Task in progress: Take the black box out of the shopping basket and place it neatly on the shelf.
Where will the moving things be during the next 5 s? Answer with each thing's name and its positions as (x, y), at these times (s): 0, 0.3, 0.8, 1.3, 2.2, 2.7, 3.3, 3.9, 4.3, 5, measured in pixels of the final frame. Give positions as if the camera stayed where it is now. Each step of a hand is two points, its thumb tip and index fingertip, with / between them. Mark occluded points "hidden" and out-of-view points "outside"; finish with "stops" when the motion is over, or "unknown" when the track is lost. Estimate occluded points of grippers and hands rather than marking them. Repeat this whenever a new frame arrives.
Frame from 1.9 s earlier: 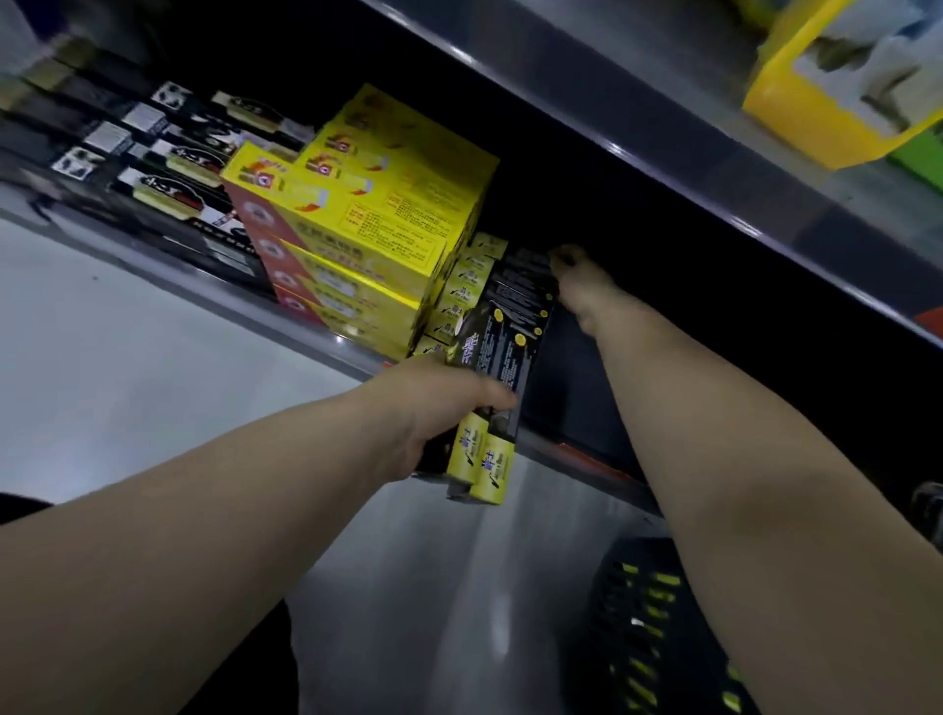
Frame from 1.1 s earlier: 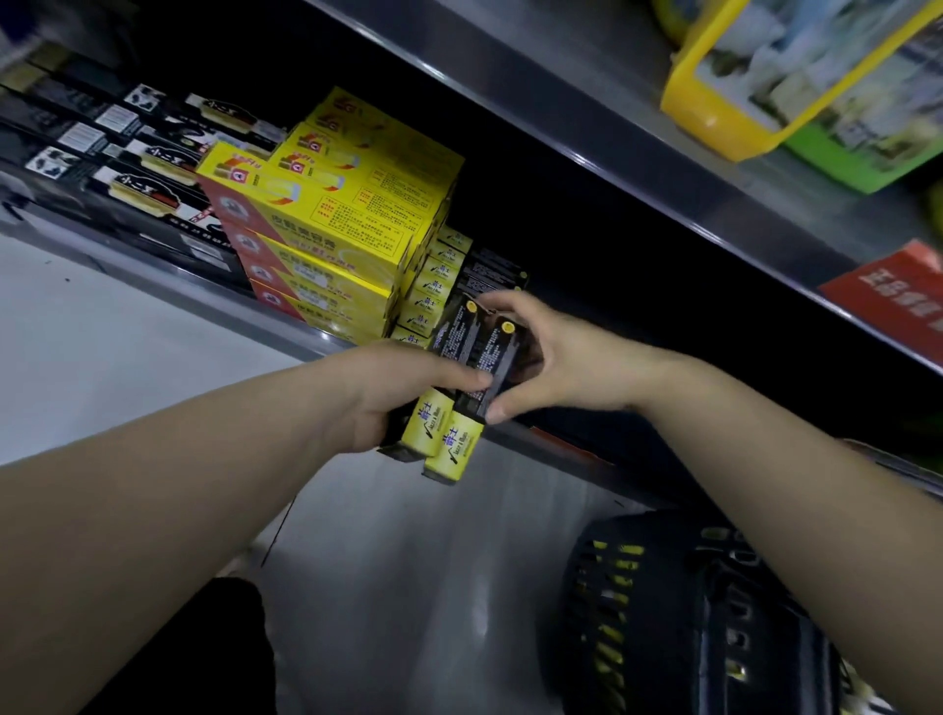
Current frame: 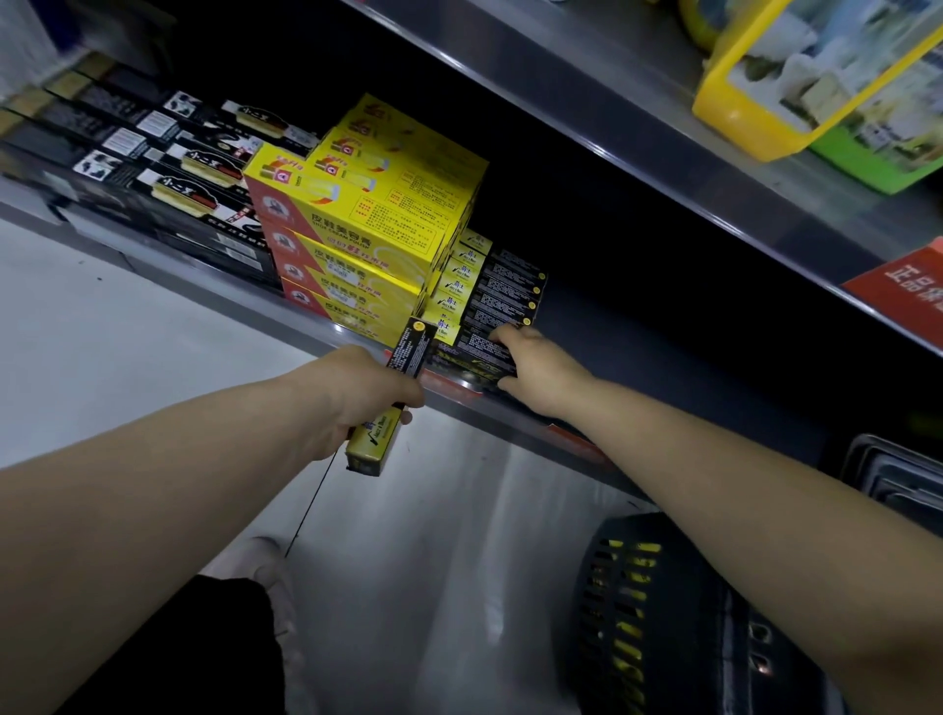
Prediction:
black and yellow slim box: (390, 398) (434, 374) (507, 308) (478, 320) (489, 327) stops
black and yellow slim box: hidden hidden hidden hidden hidden hidden (896, 622) (889, 656) (880, 653) (894, 655)
bundle of wooden brushes: hidden hidden hidden hidden hidden hidden outside outside outside (837, 677)
left hand: (422, 403)/(415, 390) (462, 395)/(452, 373) (454, 396)/(445, 349) (479, 403)/(487, 371) outside outside/(929, 713) outside/(861, 607) (920, 635)/(918, 657) (915, 633)/(916, 648) outside/(935, 667)
right hand: (500, 379)/(489, 333) (459, 387)/(438, 300) (531, 325)/(533, 303) (503, 379)/(497, 312) outside/(902, 709) (843, 652)/(845, 614) (899, 654)/(906, 639) (838, 621)/(866, 574) (842, 623)/(858, 577) outside/(907, 587)

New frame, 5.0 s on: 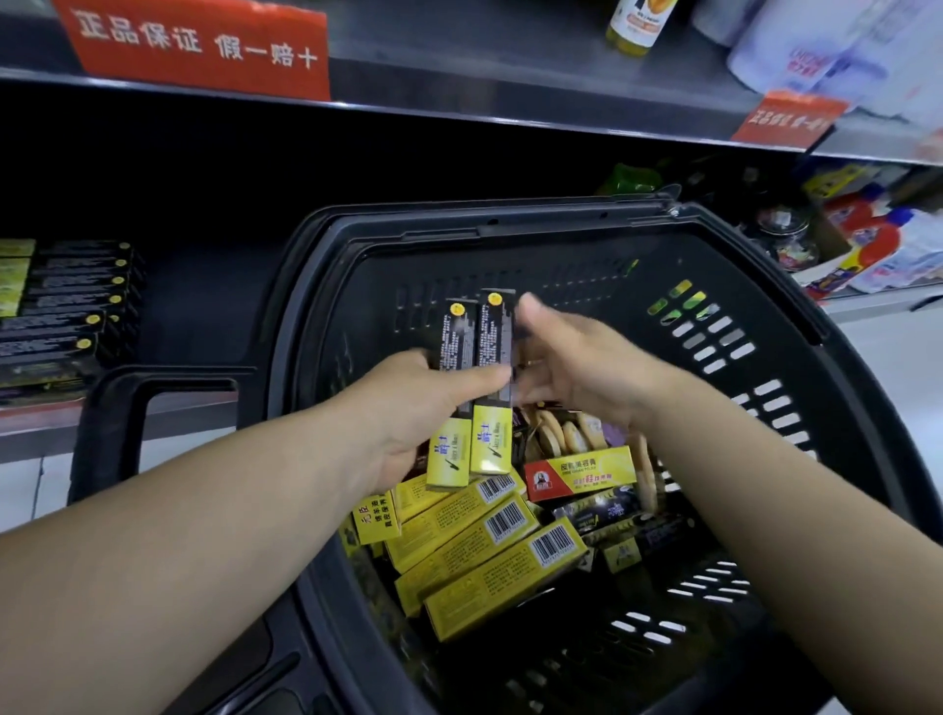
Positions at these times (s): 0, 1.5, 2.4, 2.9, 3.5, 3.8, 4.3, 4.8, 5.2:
black and yellow slim box: (452, 392) outside outside outside outside outside outside outside (2, 261)
black and yellow slim box: (494, 383) (112, 318) outside outside outside (65, 260) (26, 282) stops
black and yellow slim box: hidden (276, 330) (29, 288) (38, 308) outside stops
left hand: (518, 379)/(502, 380) (110, 294)/(161, 288) outside outside outside outside outside outside outside
right hand: (512, 301)/(481, 328) (212, 253)/(215, 204) (35, 265)/(42, 269) (64, 331)/(82, 285) outside (93, 262)/(102, 232) outside (56, 217)/(66, 192) (75, 261)/(77, 250)

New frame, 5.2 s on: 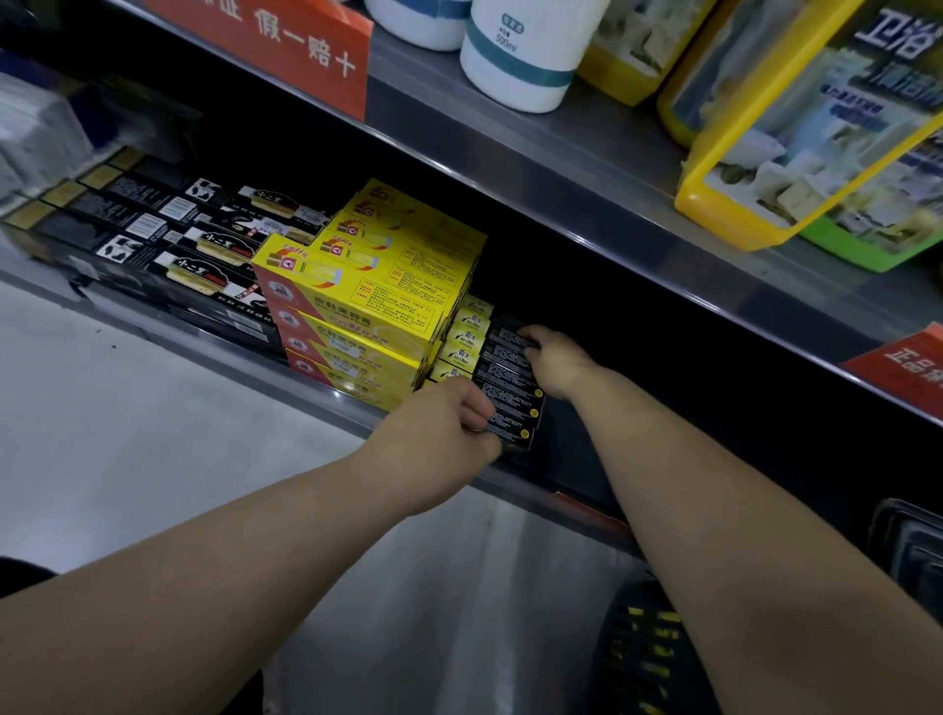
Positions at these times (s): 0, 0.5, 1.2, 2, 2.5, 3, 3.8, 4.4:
black and yellow slim box: (495, 333) (564, 363) hidden hidden hidden hidden hidden hidden
left hand: (495, 432)/(498, 409) (797, 552)/(812, 533) outside outside outside outside outside outside
right hand: (522, 346)/(514, 329) (747, 473)/(738, 450) outside outside unknown

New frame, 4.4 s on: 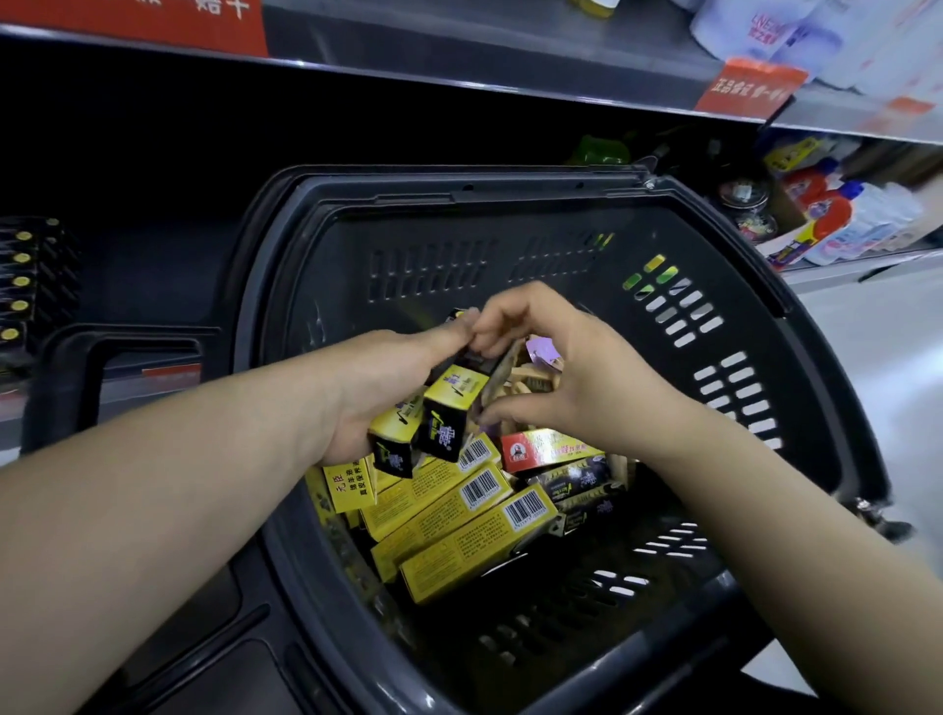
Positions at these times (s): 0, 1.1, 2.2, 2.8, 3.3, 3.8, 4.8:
black and yellow slim box: (405, 413) (417, 375) (424, 361) (313, 311) outside outside outside
black and yellow slim box: (460, 386) (459, 377) (464, 366) (343, 310) outside outside outside
black and yellow slim box: hidden (533, 410) (519, 373) (425, 297) (7, 261) outside outside
left hand: (500, 331)/(490, 395) (484, 388)/(460, 371) (489, 384)/(476, 342) (389, 335)/(411, 323) outside outside outside
right hand: (475, 423)/(475, 330) (504, 344)/(512, 332) (518, 293)/(471, 309) (413, 166)/(403, 185) outside/(5, 156) outside outside

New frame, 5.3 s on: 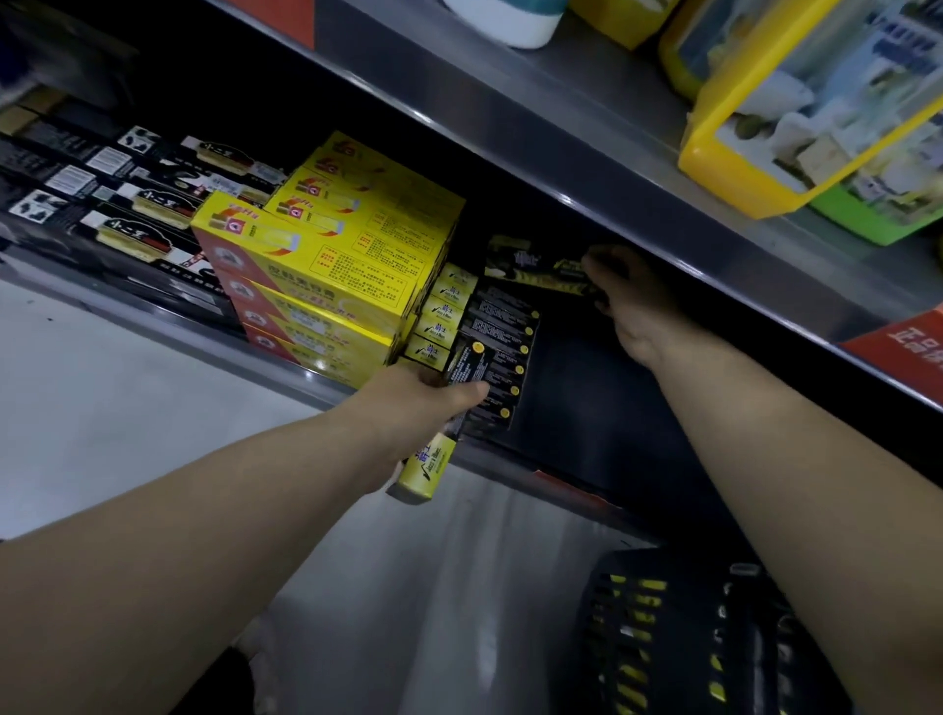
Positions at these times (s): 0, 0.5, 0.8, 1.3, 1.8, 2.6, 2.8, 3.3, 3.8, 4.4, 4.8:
black and yellow slim box: (446, 420) (442, 416) (450, 422) (500, 363) (449, 371) (452, 362) stops
black and yellow slim box: (542, 268) (490, 287) (493, 285) (493, 285) (493, 285) (493, 285) (493, 285) hidden hidden hidden hidden
black and yellow slim box: hidden hidden hidden hidden hidden hidden hidden hidden (890, 680) (918, 677) (895, 659)
left hand: (489, 374)/(457, 396) (478, 361)/(444, 366) (483, 368)/(462, 380) (461, 445)/(417, 381) (428, 445)/(402, 385) (848, 632)/(886, 628) outside outside outside (942, 702)/(934, 692) (924, 695)/(893, 655)
right hand: (580, 257)/(589, 249) (521, 292)/(518, 274) (515, 335)/(488, 280) (515, 407)/(542, 374) (479, 411)/(486, 363) (793, 557)/(798, 520) outside (763, 680)/(750, 616) (872, 670)/(899, 676) (806, 654)/(783, 580) (872, 645)/(882, 646)

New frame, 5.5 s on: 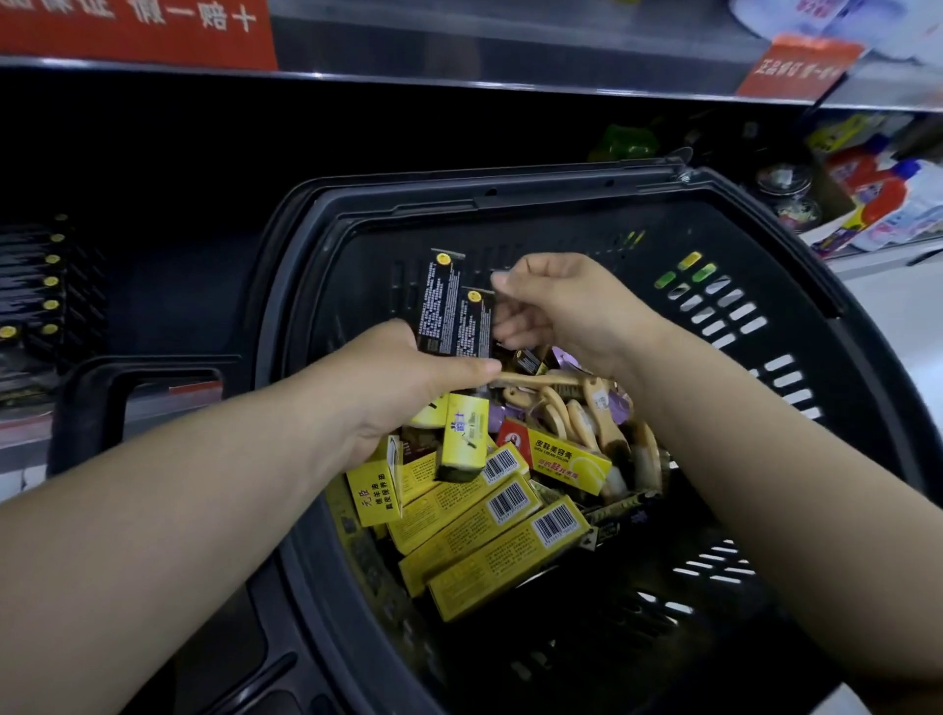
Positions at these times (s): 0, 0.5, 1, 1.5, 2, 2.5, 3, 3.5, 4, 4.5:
black and yellow slim box: (435, 336) (443, 329) (425, 302) outside outside outside outside outside outside outside
black and yellow slim box: (469, 383) (470, 379) (469, 341) (12, 360) outside outside outside outside outside outside
black and yellow slim box: hidden hidden (502, 397) hidden outside outside outside outside stops
left hand: (517, 372)/(479, 359) (504, 372)/(483, 340) (509, 323)/(495, 319) (12, 349)/(71, 302) outside outside outside outside outside outside
right hand: (493, 274)/(499, 296) (531, 351)/(520, 332) (509, 281)/(523, 313) (88, 180)/(127, 215) outside outside/(4, 291) (8, 369)/outside outside outside outside/(40, 267)

